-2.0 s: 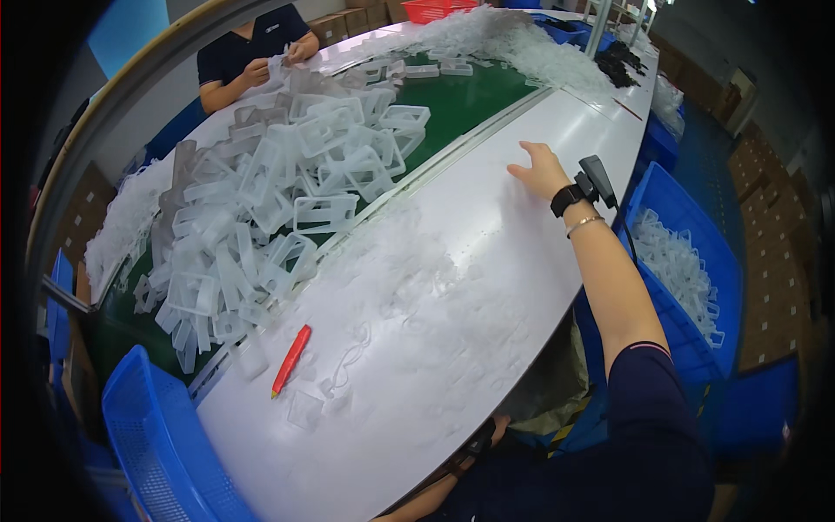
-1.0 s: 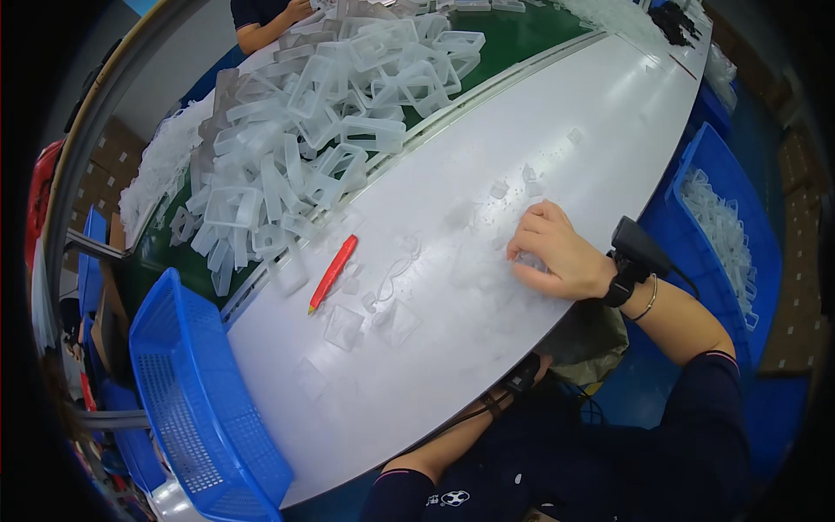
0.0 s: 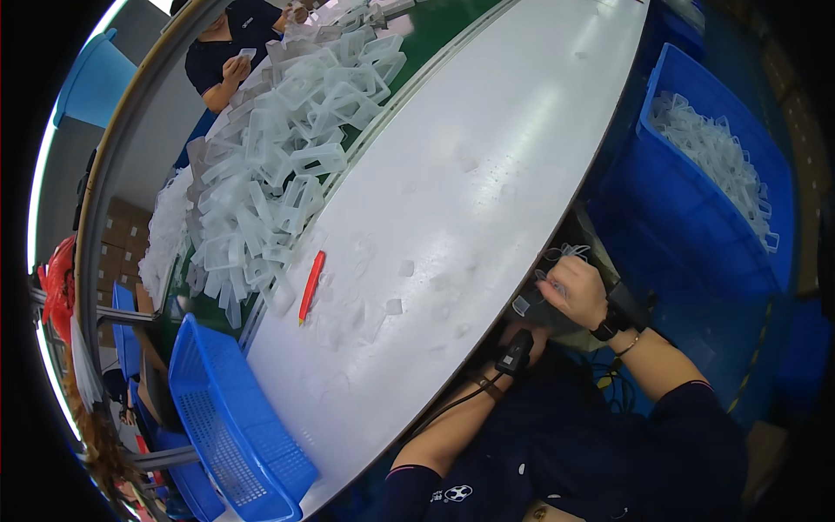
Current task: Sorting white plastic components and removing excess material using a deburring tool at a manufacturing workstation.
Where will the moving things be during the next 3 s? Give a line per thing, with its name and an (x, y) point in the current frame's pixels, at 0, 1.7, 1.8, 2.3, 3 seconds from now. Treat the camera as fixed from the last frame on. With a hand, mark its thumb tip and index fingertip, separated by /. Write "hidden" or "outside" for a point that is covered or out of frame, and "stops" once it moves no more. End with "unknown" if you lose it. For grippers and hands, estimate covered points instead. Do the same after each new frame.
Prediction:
green woven sack: (568, 294) (576, 330) (576, 328) (582, 324) (572, 291)
bunch of clear plastic trimmings: (350, 313) (343, 324) (346, 327) (452, 307) (557, 271)
right hand: (541, 287)/(551, 283) (343, 340)/(338, 335) (347, 337)/(341, 333) (473, 298)/(461, 292) (559, 274)/(555, 258)

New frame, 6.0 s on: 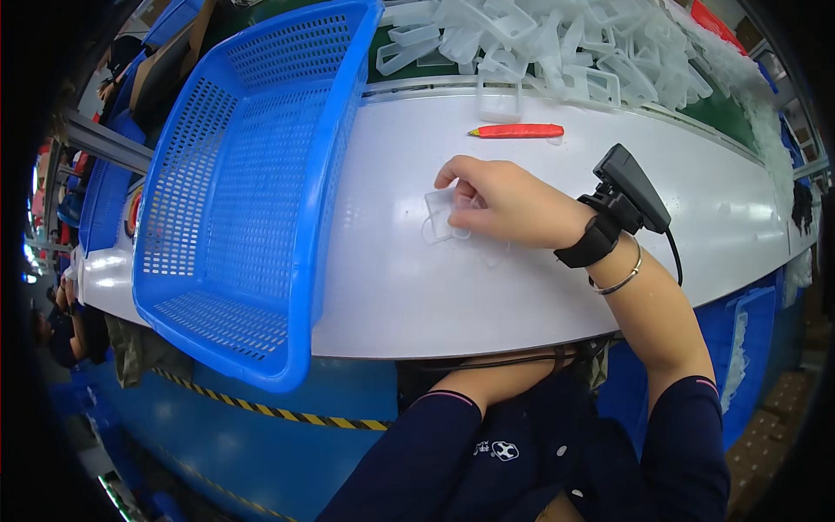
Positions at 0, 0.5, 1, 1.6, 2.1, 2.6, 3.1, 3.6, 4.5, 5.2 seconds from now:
green woven sack: hidden hidden (606, 361) (634, 324) (633, 320) (660, 321) (659, 326) (634, 333) (629, 327) (627, 331)
clear square plastic offcut: (446, 214) (479, 217) hidden hidden hidden hidden hidden hidden hidden hidden
right hand: (465, 210)/(457, 187) (512, 225)/(510, 209) (646, 243)/(646, 235) (592, 313)/(596, 306) (658, 332)/(681, 321) (706, 305)/(702, 306) (665, 302)/(669, 296) (630, 282)/(627, 280) (602, 260)/(600, 259) (610, 283)/(602, 277)

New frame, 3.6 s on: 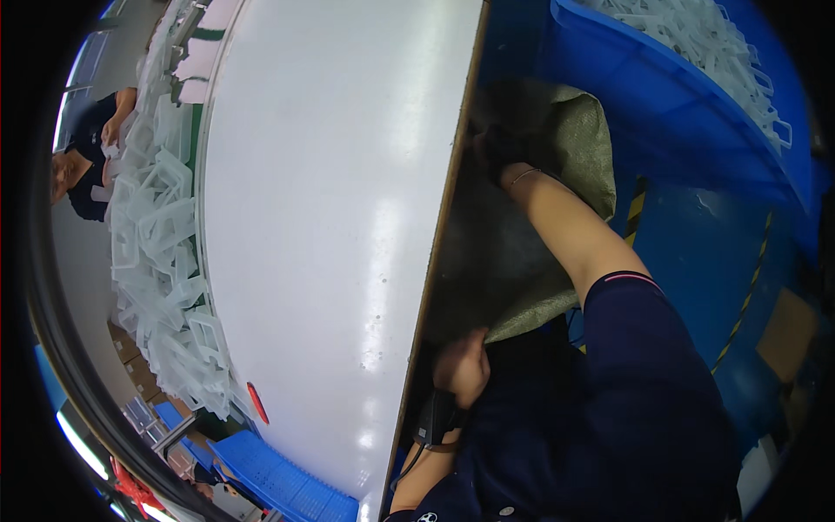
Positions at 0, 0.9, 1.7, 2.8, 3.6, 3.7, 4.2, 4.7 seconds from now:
red deburring knife: (257, 402) (257, 402) (257, 402) (257, 402) (239, 396) (237, 396) (222, 391) (215, 401)
blue perforated basket: (280, 483) (280, 483) (280, 483) (280, 483) (300, 491) (300, 489) (289, 483) (289, 483)
green woven sack: (522, 215) (518, 206) (517, 221) (520, 256) (520, 256) (520, 256) (520, 256) hidden
left hand: (480, 344)/(487, 330) (472, 353)/(477, 334) (469, 351)/(472, 335) (473, 390)/(479, 376) outside outside outside (267, 420)/(258, 418)
right hand: (477, 141)/(476, 142) (440, 174)/(442, 170) (466, 181)/(459, 184) (476, 123)/(474, 117) (272, 404)/(268, 400) (275, 400)/(270, 396) (198, 393)/(192, 378) (209, 404)/(220, 395)

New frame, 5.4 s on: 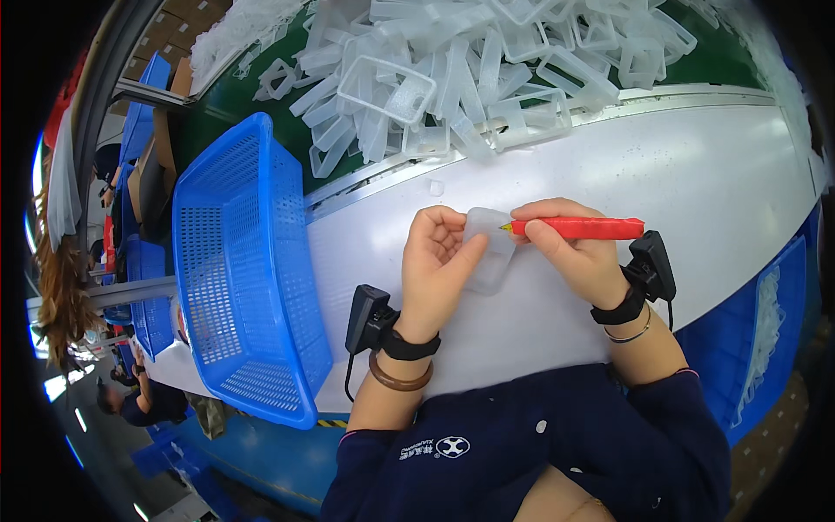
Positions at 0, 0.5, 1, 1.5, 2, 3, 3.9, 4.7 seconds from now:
red deburring knife: (574, 228) (567, 250) (552, 261) (604, 251) (582, 270) (587, 267) (571, 271) (599, 219)
translucent plastic frame: (487, 249) (478, 261) (480, 265) (510, 266) (487, 272) (475, 275) (480, 277) (482, 282)
left hand: (484, 243)/(468, 221) (477, 265)/(453, 225) (481, 264)/(459, 223) (496, 292)/(485, 251) (504, 284)/(488, 247) (482, 278)/(473, 247) (490, 276)/(488, 258) (476, 284)/(474, 252)
right hand: (528, 230)/(517, 216) (511, 265)/(509, 250) (500, 266)/(503, 254) (548, 211)/(563, 194) (524, 245)/(527, 227) (523, 280)/(523, 254) (512, 282)/(507, 261) (552, 221)/(546, 207)

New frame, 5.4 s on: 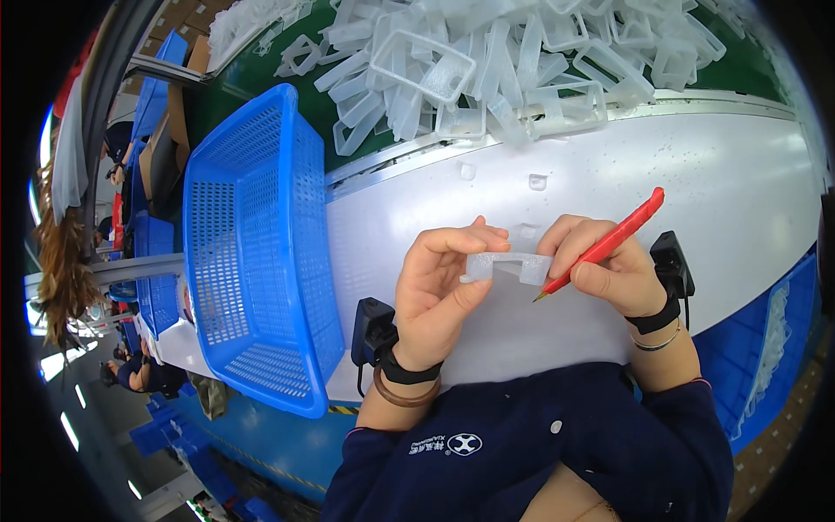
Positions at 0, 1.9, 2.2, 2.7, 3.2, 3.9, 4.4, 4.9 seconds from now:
red deburring knife: (603, 245) (556, 322) (636, 268) (640, 258) (642, 233) (639, 234) (644, 260) (613, 267)
translucent plastic frame: (506, 269) (520, 214) (489, 241) (272, 202) (272, 208) stops
translucent plastic frame: (421, 65) (421, 65) (421, 65) (421, 65) (421, 65) (423, 63) (521, 270) (519, 275)
left hand: (487, 285)/(476, 247) (484, 268)/(476, 253) (417, 310)/(405, 296) (388, 237)/(366, 201) (386, 188)/(381, 159) (424, 122)/(435, 87) (511, 266)/(493, 214) (517, 287)/(499, 231)
right hand: (570, 281)/(556, 279) (515, 312)/(518, 290) (571, 293)/(569, 273) (594, 261)/(578, 229) (602, 223)/(587, 199) (597, 228)/(585, 198) (589, 264)/(584, 246) (554, 278)/(553, 264)

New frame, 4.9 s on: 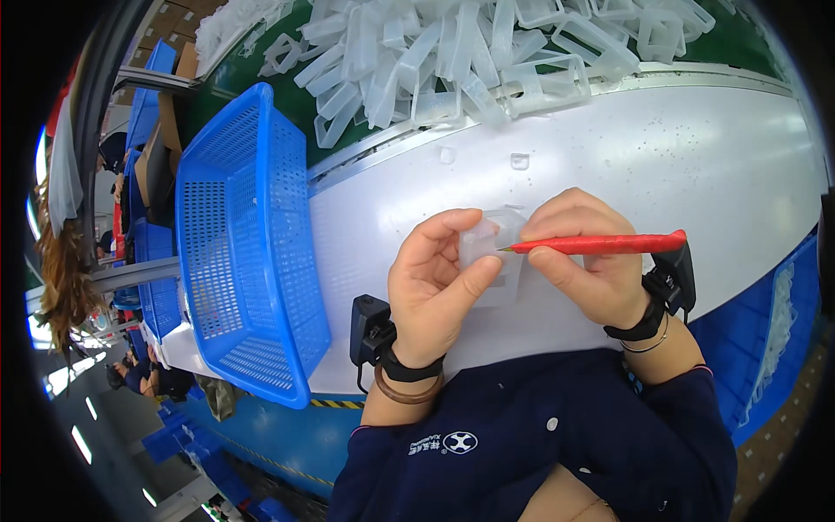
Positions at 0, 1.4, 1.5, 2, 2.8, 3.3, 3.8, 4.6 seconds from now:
red deburring knife: (596, 244) (609, 201) (624, 205) (582, 225) (589, 228) (600, 270) (612, 240) (589, 282)
translucent plastic frame: (492, 256) (502, 261) (511, 252) (487, 237) (491, 239) (492, 240) (493, 263) (491, 279)
left hand: (495, 269)/(473, 211) (491, 263)/(496, 240) (501, 266)/(502, 232) (494, 272)/(485, 228) (502, 281)/(491, 230) (502, 276)/(491, 224) (476, 256)/(469, 212) (484, 265)/(485, 239)
right hand: (533, 257)/(531, 242) (573, 215)/(555, 215) (568, 219)/(556, 209) (555, 240)/(535, 237) (548, 242)/(534, 231) (541, 232)/(543, 207) (542, 256)/(538, 235) (519, 271)/(517, 252)

